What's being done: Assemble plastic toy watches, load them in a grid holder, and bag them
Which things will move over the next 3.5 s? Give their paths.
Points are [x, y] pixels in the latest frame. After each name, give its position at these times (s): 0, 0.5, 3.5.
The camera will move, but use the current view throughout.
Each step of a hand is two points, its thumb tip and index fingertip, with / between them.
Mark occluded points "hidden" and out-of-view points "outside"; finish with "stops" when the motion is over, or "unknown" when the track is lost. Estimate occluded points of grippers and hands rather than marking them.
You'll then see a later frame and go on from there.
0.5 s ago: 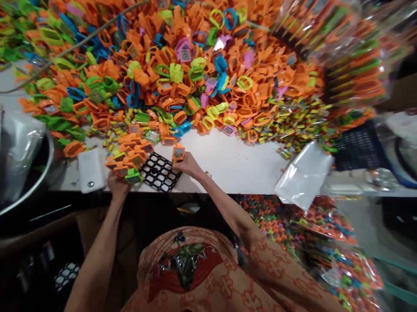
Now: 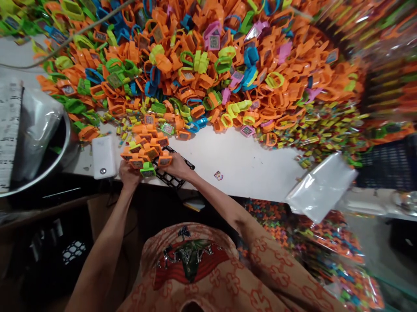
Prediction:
blue toy watch: [199, 123] [195, 127] [156, 157]
right hand: [160, 167]/[159, 168] [191, 130]/[187, 127] [179, 146]/[170, 139]

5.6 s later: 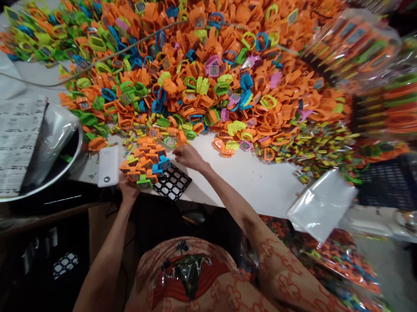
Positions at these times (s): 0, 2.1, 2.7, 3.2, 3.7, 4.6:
black grid holder: [172, 181] [172, 175] [172, 174] [171, 176] [172, 175] [177, 171]
orange toy watch: hidden [212, 157] [212, 157] [210, 166] [193, 158] [157, 184]
right hand: [176, 157]/[172, 157] [172, 156]/[174, 154] [186, 149]/[182, 146] [203, 154]/[199, 152] [201, 165]/[201, 167] [162, 187]/[157, 186]

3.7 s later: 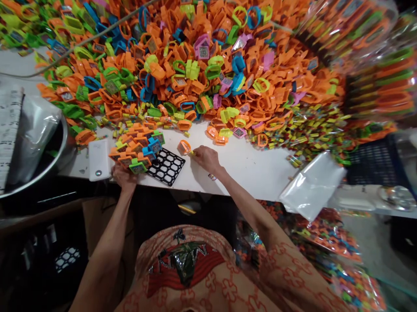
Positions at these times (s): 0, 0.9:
orange toy watch: [184, 147] [149, 176]
right hand: [193, 155]/[193, 157] [155, 179]/[150, 178]

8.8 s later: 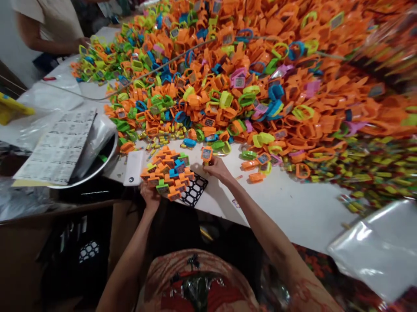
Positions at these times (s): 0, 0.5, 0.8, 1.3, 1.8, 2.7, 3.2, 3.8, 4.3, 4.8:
black grid holder: [192, 189] [194, 189] [195, 189] [196, 190] [198, 190] [189, 176] [191, 175] [194, 174] [199, 173] [199, 173]
orange toy watch: hidden hidden hidden hidden [162, 134] [211, 167] [193, 179] hidden hidden hidden

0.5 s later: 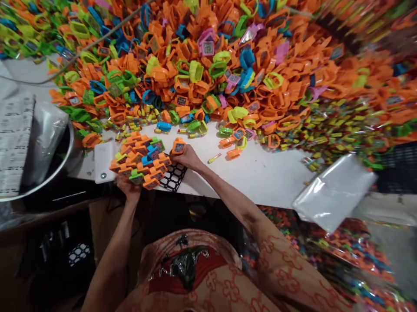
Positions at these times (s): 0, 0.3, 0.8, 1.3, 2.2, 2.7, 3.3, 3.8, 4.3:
black grid holder: [176, 177] [177, 177] [179, 177] [180, 177] [170, 164] [172, 163] [174, 162] stops
orange toy watch: hidden hidden hidden [130, 123] [187, 152] [171, 167] hidden hidden hidden
right hand: [172, 160]/[173, 159] [171, 157]/[173, 156] [165, 129]/[161, 129] [145, 123]/[143, 124] [174, 167]/[177, 162] [165, 174]/[167, 174] [181, 146]/[178, 139] [218, 143]/[214, 132] [253, 139]/[255, 126]

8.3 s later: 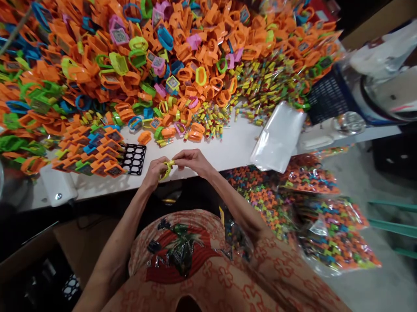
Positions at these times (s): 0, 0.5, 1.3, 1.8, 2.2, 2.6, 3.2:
yellow toy watch: [167, 169] [165, 171] [169, 164] [165, 158] [165, 158] [165, 158] hidden
orange toy watch: [145, 137] [145, 137] [145, 137] [146, 135] [155, 151] [158, 155] [166, 163]
small yellow candy stick: hidden hidden hidden [161, 139] [162, 144] [167, 149] [173, 157]
left hand: [167, 169]/[170, 169] [169, 168]/[171, 169] [175, 165]/[169, 168] [150, 137]/[147, 135] [163, 148]/[156, 147] [166, 154]/[163, 153] [173, 163]/[172, 160]
right hand: [172, 163]/[173, 162] [175, 165]/[175, 162] [175, 164]/[173, 163] [166, 141]/[164, 143] [163, 144]/[161, 144] [169, 148]/[167, 152] [175, 157]/[176, 162]

